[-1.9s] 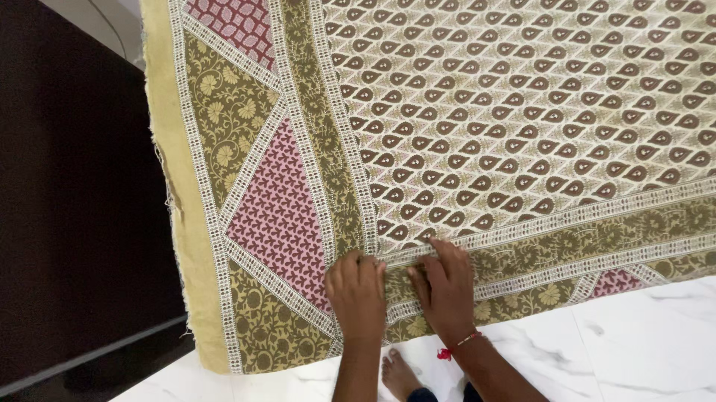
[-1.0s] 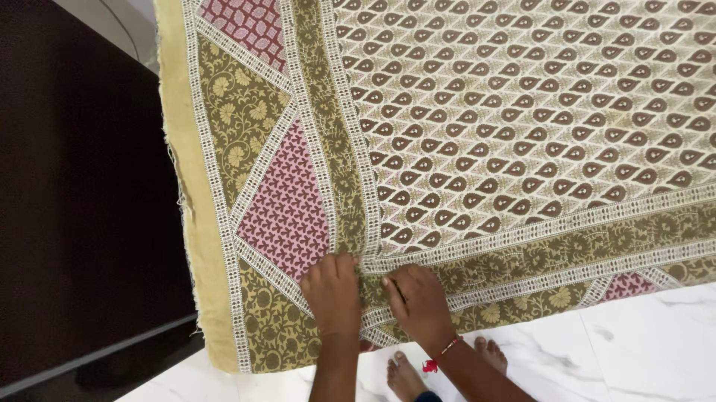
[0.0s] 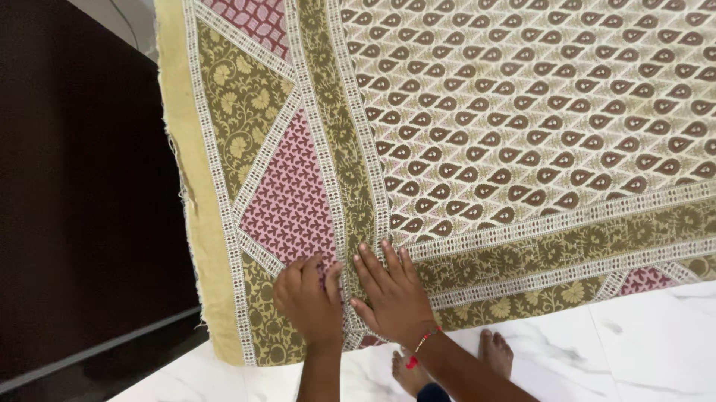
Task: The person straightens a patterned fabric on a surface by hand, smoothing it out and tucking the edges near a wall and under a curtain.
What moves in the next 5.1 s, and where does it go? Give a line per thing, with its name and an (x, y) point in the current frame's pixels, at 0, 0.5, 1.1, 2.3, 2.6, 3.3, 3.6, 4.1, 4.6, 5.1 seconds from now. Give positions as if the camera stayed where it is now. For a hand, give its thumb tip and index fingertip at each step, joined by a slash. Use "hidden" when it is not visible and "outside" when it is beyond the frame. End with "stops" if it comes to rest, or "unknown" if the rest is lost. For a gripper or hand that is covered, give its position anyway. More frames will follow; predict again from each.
patterned bedsheet: (450, 154) (447, 154) (445, 158) (432, 155) (429, 162) (428, 161) (430, 161) (434, 165) (417, 174) (381, 190)
left hand: (338, 265)/(319, 262) (337, 260)/(330, 266) (300, 261)/(296, 266) (230, 282)/(230, 290) (209, 291)/(209, 303) (283, 286)/(270, 272) (430, 269)/(411, 243) (431, 268)/(413, 238) (372, 278)/(359, 249) (315, 292)/(301, 264)
right hand: (354, 298)/(359, 255) (356, 297)/(358, 257) (358, 288)/(360, 253) (351, 291)/(354, 251) (327, 293)/(342, 251) (312, 307)/(314, 267) (457, 263)/(463, 228) (443, 261)/(454, 225) (381, 282)/(385, 247) (322, 294)/(325, 262)

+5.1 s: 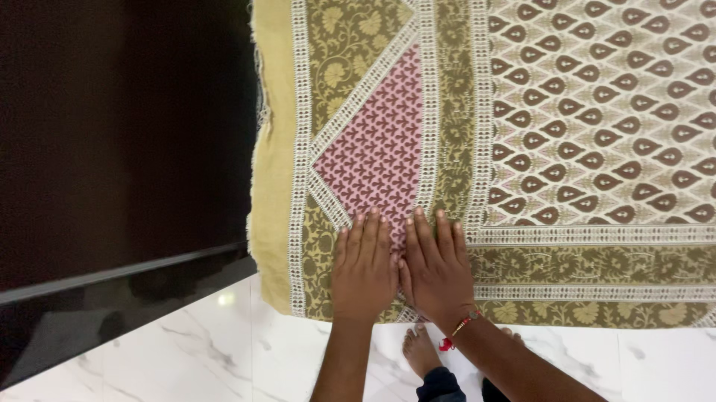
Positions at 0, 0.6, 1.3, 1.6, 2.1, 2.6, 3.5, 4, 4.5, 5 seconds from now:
patterned bedsheet: (503, 152) (473, 153) (492, 95) (497, 71) (471, 51) (464, 49) (463, 38) (478, 58) (484, 53) (484, 52)
left hand: (392, 252)/(381, 218) (318, 252)/(294, 222) (322, 258)/(296, 227) (329, 257)/(305, 232) (329, 250)/(300, 223) (270, 166)/(257, 144) (265, 151)/(256, 143) (347, 194)/(349, 151) (327, 160)/(340, 119) (326, 119)/(327, 78)
right hand: (403, 256)/(412, 221) (331, 264)/(332, 226) (335, 272)/(336, 233) (330, 278)/(319, 236) (316, 233)/(298, 200) (279, 181)/(268, 152) (322, 195)/(321, 145) (378, 213)/(363, 166) (377, 154)/(354, 114) (353, 101)/(346, 58)

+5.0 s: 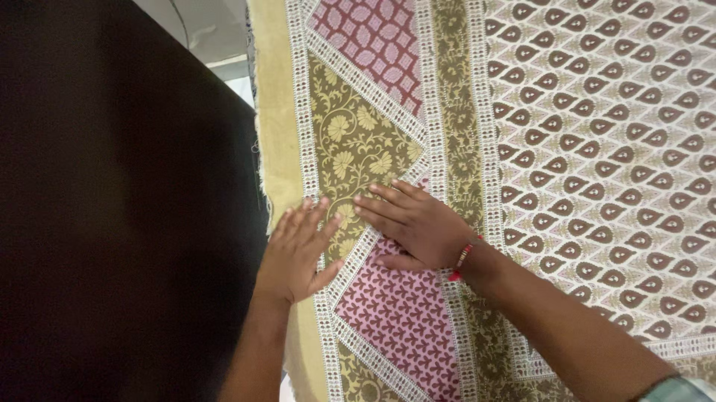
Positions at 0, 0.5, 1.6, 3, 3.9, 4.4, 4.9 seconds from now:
patterned bedsheet: (501, 203) (506, 205) (494, 193) (475, 135) (498, 80) (487, 68) (496, 64)
left hand: (341, 258)/(339, 214) (362, 260)/(329, 221) (344, 171)/(275, 152) (329, 98)/(261, 86) (312, 102)/(268, 83) (308, 102)/(267, 82) (307, 105)/(267, 83)
right hand: (374, 262)/(359, 206) (432, 257)/(451, 203) (398, 160)/(430, 108) (365, 83)/(401, 37) (369, 72)/(398, 27) (360, 65)/(388, 19) (361, 64)/(387, 16)

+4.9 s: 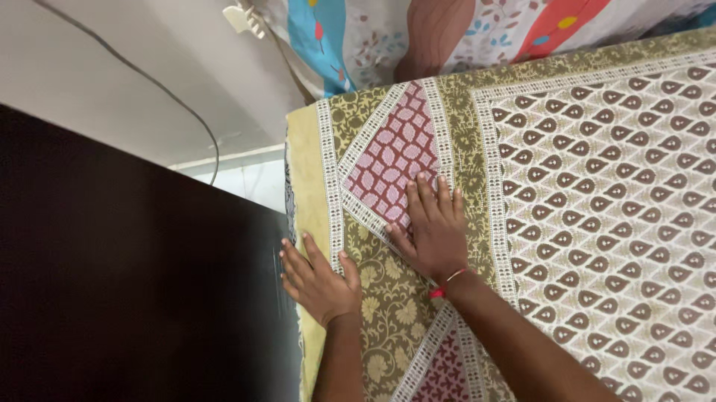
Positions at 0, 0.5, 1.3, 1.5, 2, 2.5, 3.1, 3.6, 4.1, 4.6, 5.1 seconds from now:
patterned bedsheet: (517, 237) (516, 253) (506, 258) (508, 253) (507, 240) (503, 227) (512, 212) (515, 196) (523, 199) (525, 206) (527, 195)
left hand: (339, 252)/(303, 233) (332, 229)/(307, 217) (299, 198)/(290, 204) (302, 201)/(285, 203) (307, 188)/(297, 183) (267, 162)/(268, 165) (302, 130)/(289, 127) (275, 115)/(276, 113) (382, 172)/(372, 149) (391, 180)/(374, 148) (389, 182)/(371, 150)
right hand: (391, 222)/(414, 180) (420, 215)/(432, 185) (410, 205)/(402, 195) (408, 205)/(401, 194) (398, 201)/(403, 188) (402, 199)/(406, 175) (404, 193)/(403, 160) (409, 197)/(409, 165) (410, 197)/(412, 166) (406, 189)/(411, 153) (399, 150)/(407, 111)

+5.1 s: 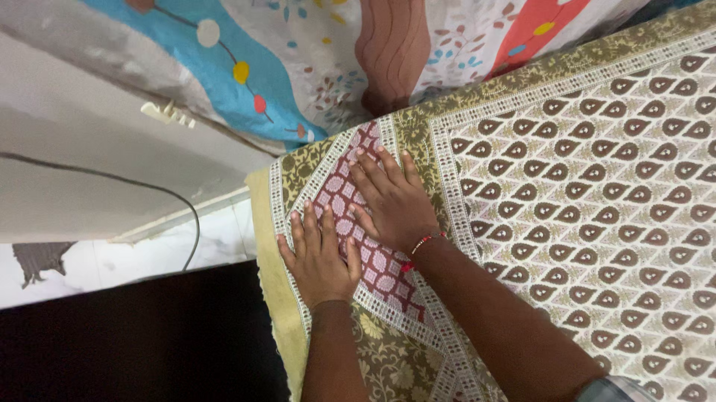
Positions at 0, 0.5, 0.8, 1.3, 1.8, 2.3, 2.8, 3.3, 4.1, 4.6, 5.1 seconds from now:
patterned bedsheet: (501, 241) (507, 216) (505, 209) (511, 208) (488, 205) (502, 198) (527, 203) (533, 200) (502, 217) (543, 194) (591, 178)
left hand: (349, 239)/(326, 207) (349, 240)/(326, 209) (348, 241)/(325, 210) (345, 247)/(325, 221) (351, 254)/(337, 239) (349, 244)/(328, 214) (346, 244)/(326, 213) (344, 245)/(325, 213) (424, 194)/(398, 159) (422, 194)/(406, 150) (417, 200)/(401, 155)
right hand: (353, 206)/(356, 163) (345, 178)/(355, 138) (339, 147)/(352, 121) (303, 184)/(310, 143) (280, 213)/(276, 182) (301, 181)/(306, 146) (364, 158)/(367, 122) (410, 139)/(415, 105) (413, 143)/(416, 108) (417, 148)/(421, 112) (444, 134)/(447, 99)

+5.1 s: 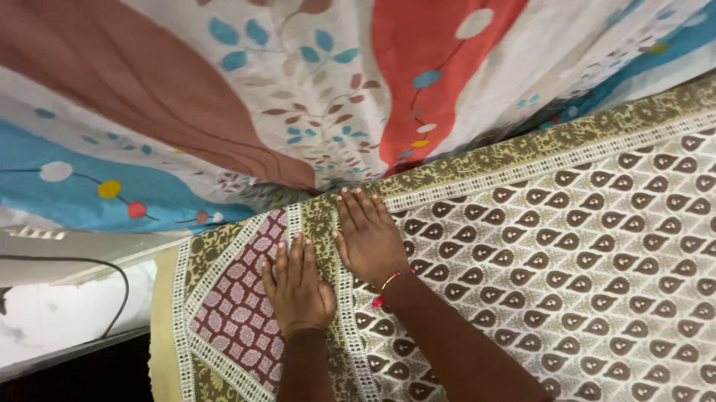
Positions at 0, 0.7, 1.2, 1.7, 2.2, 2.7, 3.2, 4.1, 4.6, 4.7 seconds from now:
patterned bedsheet: (470, 281) (474, 281) (486, 279) (502, 274) (504, 272) (505, 270) (507, 267) (513, 278) (528, 263) (529, 260)
left hand: (319, 285)/(307, 240) (325, 275)/(308, 237) (364, 261)/(352, 224) (361, 262)/(347, 225) (359, 263)/(348, 224) (359, 262)/(347, 225) (357, 262)/(345, 224) (383, 230)/(354, 206) (514, 195)/(485, 170) (512, 193)/(482, 170)
right hand: (337, 230)/(343, 196) (364, 225)/(368, 192) (363, 224)/(367, 190) (384, 216)/(390, 181) (417, 205)/(424, 173) (450, 188)/(458, 158) (478, 179)/(488, 148) (523, 197)/(532, 162) (517, 194)/(528, 160) (517, 192)/(529, 159)

